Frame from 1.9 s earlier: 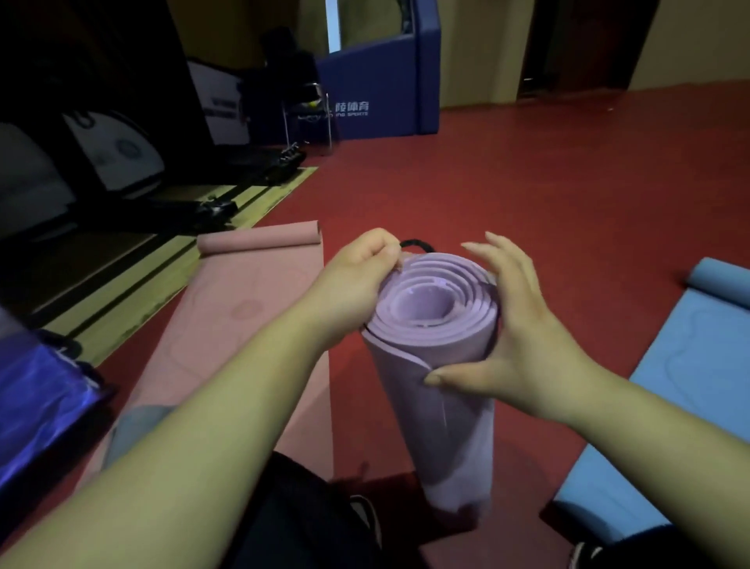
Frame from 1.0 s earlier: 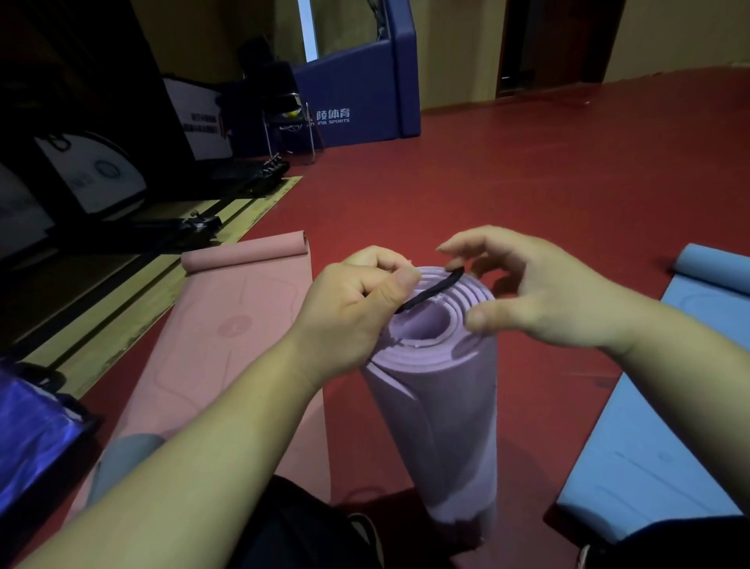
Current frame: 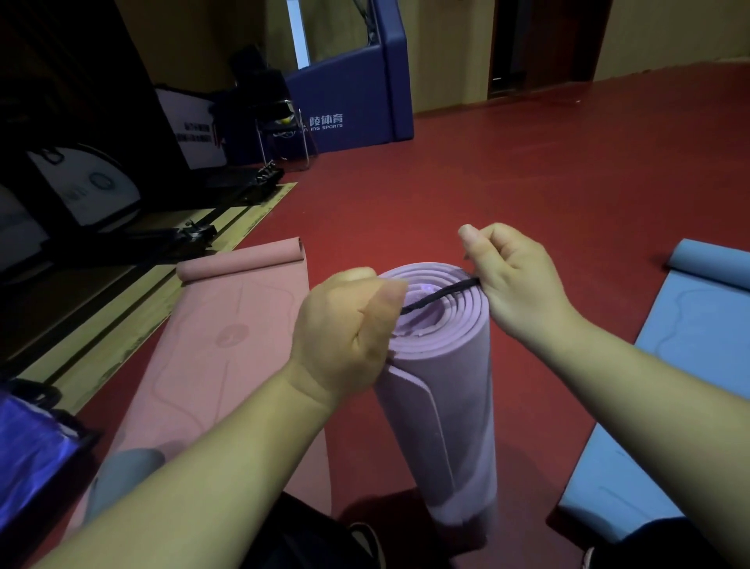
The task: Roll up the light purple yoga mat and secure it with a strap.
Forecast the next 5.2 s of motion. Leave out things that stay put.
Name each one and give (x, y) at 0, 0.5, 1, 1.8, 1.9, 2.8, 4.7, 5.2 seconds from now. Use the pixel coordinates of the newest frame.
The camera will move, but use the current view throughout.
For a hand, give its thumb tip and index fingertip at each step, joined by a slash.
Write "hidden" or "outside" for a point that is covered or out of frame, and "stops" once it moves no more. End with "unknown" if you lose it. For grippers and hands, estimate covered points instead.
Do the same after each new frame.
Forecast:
light purple yoga mat: (441, 406) (441, 402) (452, 395) (452, 372) (452, 372) (442, 361) outside outside
black elastic strap: (441, 293) (438, 287) (434, 284) (456, 324) (447, 329) (450, 386) outside outside
left hand: (390, 270)/(371, 318) (372, 250)/(354, 300) (441, 357)/(386, 302) (424, 349)/(394, 336) (423, 350)/(391, 341) (416, 410)/(401, 384) outside outside
right hand: (464, 229)/(470, 266) (482, 238)/(501, 279) (487, 249)/(515, 267) (509, 294)/(490, 316) (498, 313)/(489, 340) (496, 413)/(496, 377) outside (150, 563)/(161, 508)

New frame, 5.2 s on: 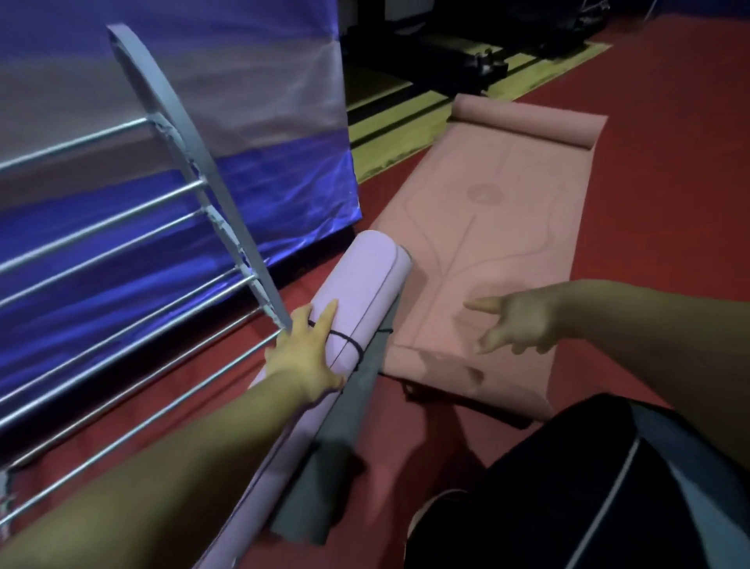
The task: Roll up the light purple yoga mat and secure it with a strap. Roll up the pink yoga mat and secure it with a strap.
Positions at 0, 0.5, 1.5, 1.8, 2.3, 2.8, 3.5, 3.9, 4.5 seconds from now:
light purple yoga mat: (314, 375) (319, 339) (420, 342) stops
black elastic strap: (345, 337) (300, 339) (282, 350) stops
pink yoga mat: (475, 229) (475, 229) (498, 232) (502, 232) (518, 241) (566, 225) (551, 262) (537, 314) (540, 327)
left hand: (346, 385)/(332, 298) (401, 364)/(401, 314) (474, 355)/(443, 318) (481, 354)/(467, 347) (487, 365)/(467, 335) (574, 317)/(561, 284) (581, 366)/(554, 371) (530, 415)/(527, 415) (544, 451)/(520, 445)
right hand: (473, 356)/(469, 315) (469, 354)/(461, 325) (579, 348)/(569, 322) (586, 352)/(575, 329) (584, 341)/(576, 319) outside (717, 423)/(702, 410) (653, 454)/(662, 449) (646, 479)/(643, 463)

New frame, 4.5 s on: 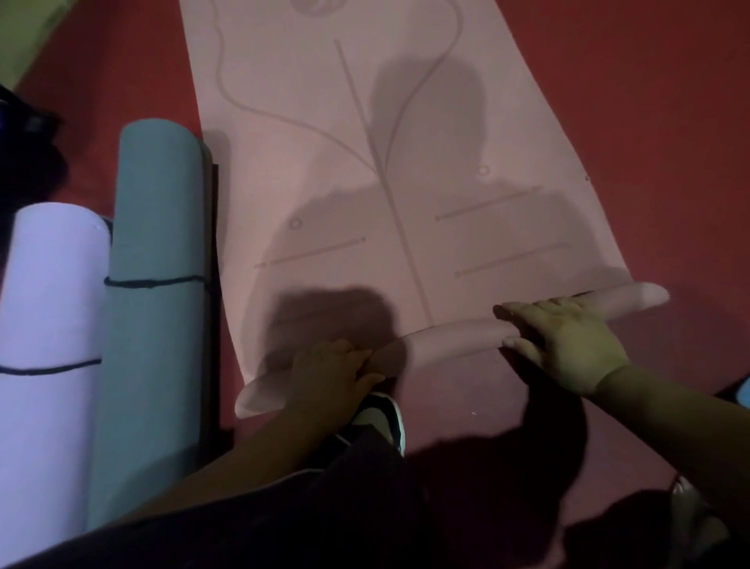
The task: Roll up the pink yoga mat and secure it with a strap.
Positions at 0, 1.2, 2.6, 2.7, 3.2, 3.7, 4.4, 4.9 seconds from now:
pink yoga mat: (381, 176) (381, 195) (377, 189) (374, 186) (375, 181) (372, 169) (370, 167) (368, 164)
left hand: (382, 371)/(369, 361) (366, 368)/(363, 363) (365, 369)/(358, 339) (363, 355)/(359, 329) (361, 347)/(358, 326) (362, 322)/(360, 298) (366, 337)/(354, 297) (368, 309)/(363, 285)
right hand: (509, 340)/(508, 312) (485, 328)/(507, 316) (484, 324)/(473, 295) (484, 326)/(480, 294) (477, 316)/(475, 295) (471, 305)/(474, 278) (458, 301)/(468, 272) (459, 293)/(468, 261)

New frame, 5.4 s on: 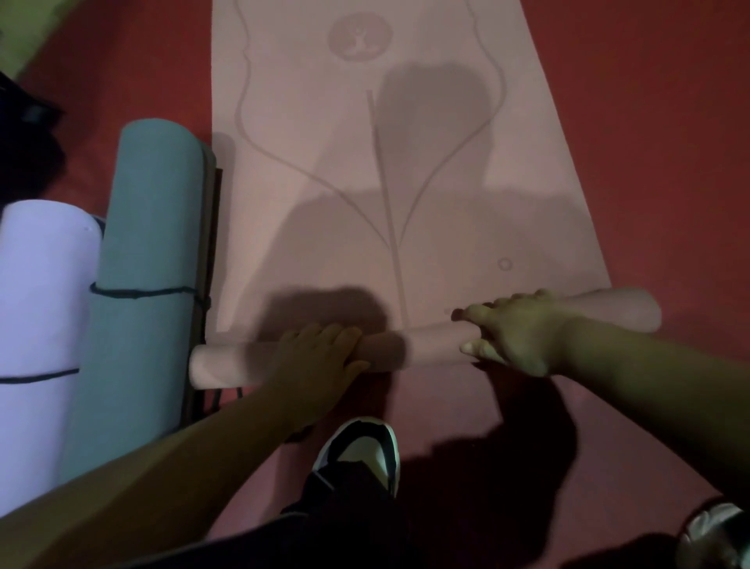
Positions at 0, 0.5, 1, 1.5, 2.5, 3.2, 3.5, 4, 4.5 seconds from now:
pink yoga mat: (386, 188) (389, 197) (389, 195) (393, 190) (389, 175) (387, 173) (386, 163) (419, 207) (420, 205)
left hand: (362, 364)/(350, 342) (358, 372)/(349, 339) (364, 363)/(358, 337) (366, 356)/(343, 335) (367, 354)/(360, 309) (363, 334)/(360, 295) (363, 333)/(362, 287) (378, 390)/(388, 348) (378, 384)/(382, 341)
right hand: (462, 346)/(456, 310) (464, 365)/(466, 334) (460, 366)/(472, 328) (460, 354)/(471, 315) (452, 331)/(460, 296) (457, 328)/(459, 285) (454, 312)/(458, 280) (478, 387)/(463, 338) (472, 387)/(465, 341)

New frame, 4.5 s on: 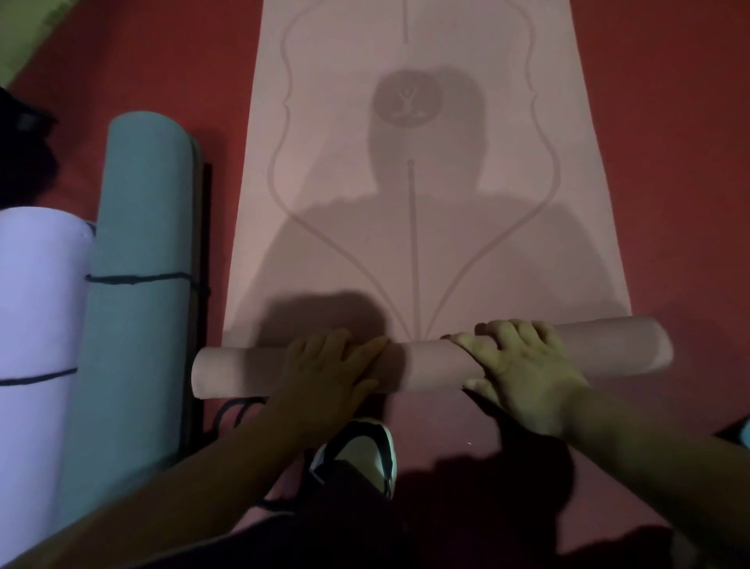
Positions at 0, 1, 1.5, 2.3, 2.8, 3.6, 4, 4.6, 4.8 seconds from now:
pink yoga mat: (412, 205) (414, 189) (413, 187) (412, 176) (411, 172) (411, 161) (412, 158) (412, 143) (414, 142)
left hand: (374, 384)/(378, 340) (378, 360)/(373, 321) (379, 355)/(370, 314) (373, 336)/(368, 297) (373, 326)/(365, 288) (371, 317)/(363, 271) (369, 307)/(364, 266) (372, 299)/(366, 257) (373, 298)/(366, 248)
right hand: (467, 384)/(460, 340) (471, 361)/(474, 317) (466, 348)/(469, 305) (468, 334)/(477, 292) (468, 322)/(475, 278) (468, 300)/(473, 264) (466, 298)/(476, 258) (466, 288)/(474, 251) (465, 280)/(469, 246)

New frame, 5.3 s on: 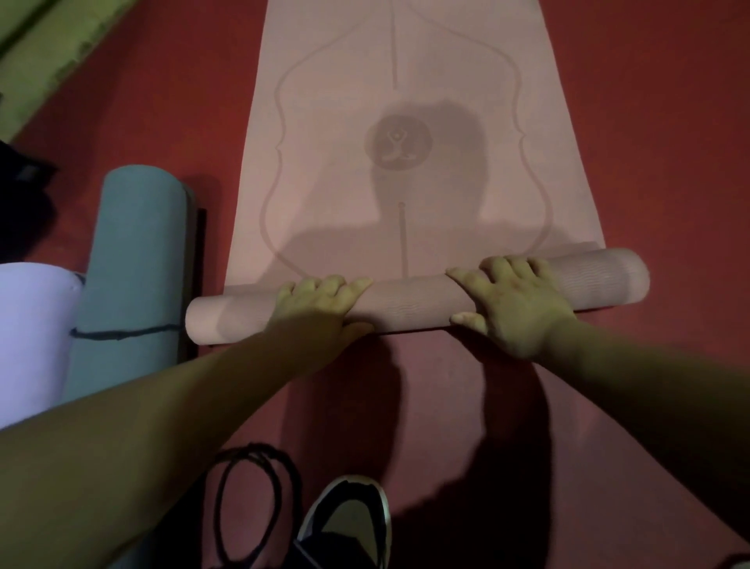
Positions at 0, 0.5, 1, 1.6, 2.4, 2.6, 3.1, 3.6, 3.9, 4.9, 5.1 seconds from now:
pink yoga mat: (402, 185) (401, 180) (400, 174) (401, 168) (401, 161) (404, 172) (439, 286) (450, 298) (450, 297) (450, 292) (451, 290)
left hand: (370, 325)/(357, 279) (374, 317)/(365, 269) (366, 312)/(357, 268) (364, 297)/(358, 249) (365, 286)/(357, 230) (363, 302)/(354, 254) (374, 449)/(381, 381) (387, 478)/(394, 406) (393, 478)/(391, 404) (399, 446)/(390, 382) (398, 443)/(391, 379)
right hand: (453, 315)/(458, 276) (454, 307)/(458, 269) (450, 304)/(456, 261) (448, 283)/(453, 240) (443, 263)/(446, 223) (444, 282)/(446, 240) (481, 443)/(475, 388) (483, 489)/(494, 427) (484, 467)/(482, 401) (476, 460)/(491, 391) (476, 443)/(486, 377)

